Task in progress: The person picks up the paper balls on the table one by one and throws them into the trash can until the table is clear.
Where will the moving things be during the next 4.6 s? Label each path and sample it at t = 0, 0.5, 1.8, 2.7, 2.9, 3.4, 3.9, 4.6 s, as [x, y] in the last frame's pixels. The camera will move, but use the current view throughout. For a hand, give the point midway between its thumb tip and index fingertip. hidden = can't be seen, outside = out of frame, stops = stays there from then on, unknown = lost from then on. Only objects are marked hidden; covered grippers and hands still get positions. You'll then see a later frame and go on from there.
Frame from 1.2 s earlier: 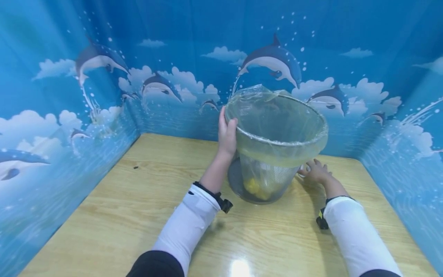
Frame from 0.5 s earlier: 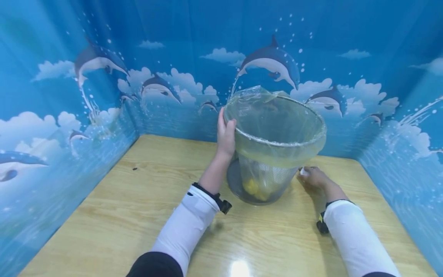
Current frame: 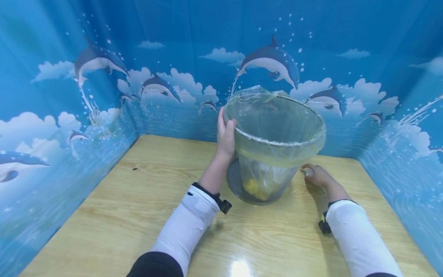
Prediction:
crumpled white paper ball: [308, 172] [314, 169] [340, 113] [318, 89] [312, 91] [297, 98] hidden hidden
right hand: [303, 172] [310, 170] [334, 111] [309, 87] [301, 88] [285, 94] [290, 91] [313, 86]

